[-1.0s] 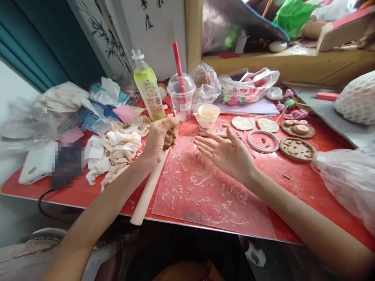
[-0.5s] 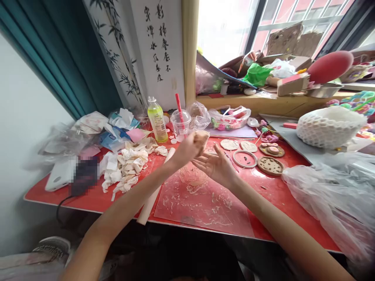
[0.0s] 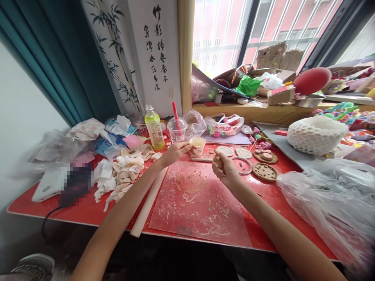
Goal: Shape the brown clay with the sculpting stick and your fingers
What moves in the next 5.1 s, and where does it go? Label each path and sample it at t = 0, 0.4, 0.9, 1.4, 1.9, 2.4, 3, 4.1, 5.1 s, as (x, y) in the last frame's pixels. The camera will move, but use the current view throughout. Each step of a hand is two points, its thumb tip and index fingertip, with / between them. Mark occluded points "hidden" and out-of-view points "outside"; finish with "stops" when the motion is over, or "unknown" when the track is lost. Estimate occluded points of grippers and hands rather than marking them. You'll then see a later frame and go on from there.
lump of brown clay: (221, 164) hidden hidden hidden (219, 174) (201, 167) (179, 160) hidden (180, 164)
left hand: (193, 145)/(198, 149) (205, 166)/(207, 154) (199, 156)/(189, 170) (192, 156)/(183, 166) (199, 159)/(201, 149) (214, 189)/(215, 171) (186, 148)/(181, 164) (205, 172)/(207, 164) (183, 145)/(183, 165)
right hand: (215, 149)/(219, 159) (216, 150)/(202, 157) (203, 155)/(183, 161) (205, 158)/(186, 163) (215, 153)/(219, 168) (218, 154)/(198, 161) (211, 155)/(193, 158) (214, 153)/(199, 161) (212, 154)/(196, 158)

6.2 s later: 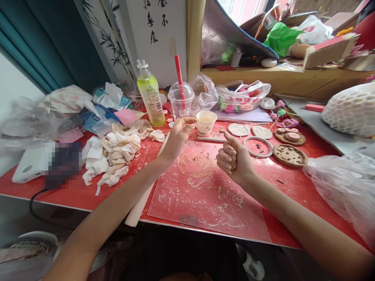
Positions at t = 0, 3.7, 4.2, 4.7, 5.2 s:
lump of brown clay: (230, 158) hidden (185, 143) (232, 159) (208, 151)
left hand: (193, 123)/(197, 121) (214, 144)/(213, 127) (192, 120)/(189, 149) (209, 135)/(213, 133) (221, 161)/(218, 151)
right hand: (228, 131)/(235, 155) (241, 131)/(223, 133) (216, 140)/(190, 150) (227, 135)/(232, 153) (234, 132)/(209, 139)

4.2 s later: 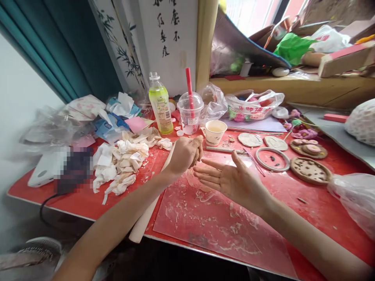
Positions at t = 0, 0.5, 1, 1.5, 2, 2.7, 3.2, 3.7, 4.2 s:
lump of brown clay: (196, 155) (247, 173) (221, 164) (194, 155) (246, 169) (198, 156) (234, 170) (244, 170) (194, 154)
left hand: (204, 132)/(199, 161) (221, 146)/(224, 144) (235, 176)/(231, 163) (206, 138)/(198, 160) (226, 152)/(228, 142) (207, 137)/(202, 164) (209, 136)/(224, 129) (226, 147)/(237, 142) (204, 132)/(196, 161)
right hand: (228, 151)/(200, 160) (241, 147)/(247, 167) (249, 145)/(222, 152) (228, 152)/(202, 160) (241, 146)/(245, 163) (229, 151)/(199, 159) (241, 149)/(223, 155) (247, 145)/(243, 165) (234, 150)/(211, 161)

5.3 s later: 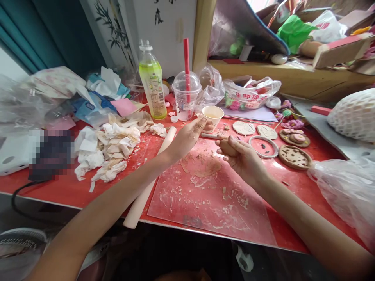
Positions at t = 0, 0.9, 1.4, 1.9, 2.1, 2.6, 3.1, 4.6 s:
lump of brown clay: (228, 147) (209, 136) (215, 144) (216, 147) (217, 149) (214, 146) (209, 135) (217, 144)
left hand: (206, 117)/(216, 124) (221, 142)/(214, 136) (216, 154)/(216, 139) (214, 157)/(224, 141) (213, 157)/(223, 140) (219, 156)/(219, 137) (213, 135)/(216, 139) (220, 144)/(217, 133)
right hand: (228, 137)/(221, 139) (230, 131)/(213, 139) (224, 138)/(209, 145) (216, 146)/(209, 153) (215, 145)/(211, 154) (222, 138)/(221, 160) (226, 136)/(219, 156) (217, 144)/(214, 142)

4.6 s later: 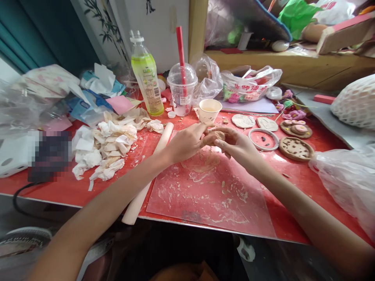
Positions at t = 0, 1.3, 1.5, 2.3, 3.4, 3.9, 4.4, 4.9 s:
lump of brown clay: (214, 138) (218, 144) (221, 148) (219, 153) (204, 164) (212, 159) (198, 167) (202, 154)
left hand: (217, 138)/(214, 127) (209, 124)/(206, 128) (208, 124)/(206, 127) (207, 127)/(204, 130) (206, 129)/(198, 132) (204, 127)/(198, 131) stops
right hand: (215, 138)/(212, 136) (215, 142)/(214, 145) (218, 144)/(227, 153) (214, 155)/(224, 161) (200, 164)/(208, 167) (200, 164)/(207, 168) (196, 168)/(207, 170) (200, 157)/(212, 162)

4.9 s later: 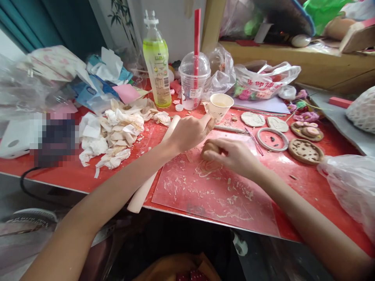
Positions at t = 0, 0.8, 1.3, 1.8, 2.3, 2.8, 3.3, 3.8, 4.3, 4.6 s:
lump of brown clay: (211, 150) (211, 164) (211, 165) (224, 158) (236, 135) (232, 141) (230, 142) (225, 132) (227, 139) (223, 136)
left hand: (214, 122)/(206, 125) (214, 121)/(206, 125) (213, 123)/(206, 126) (213, 122)/(206, 125) (229, 145)/(233, 125) (230, 146)/(228, 136) (233, 147)/(224, 137) (233, 145)/(224, 132) (231, 149)/(234, 129) (229, 145)/(230, 133)
right hand: (209, 153)/(220, 158) (209, 163)/(214, 164) (207, 165)/(217, 169) (217, 153)/(225, 162) (235, 133)/(237, 140) (227, 132)/(224, 145) (233, 129)/(230, 148) (253, 116)/(224, 145) (230, 129)/(225, 145) (226, 131)/(226, 150)

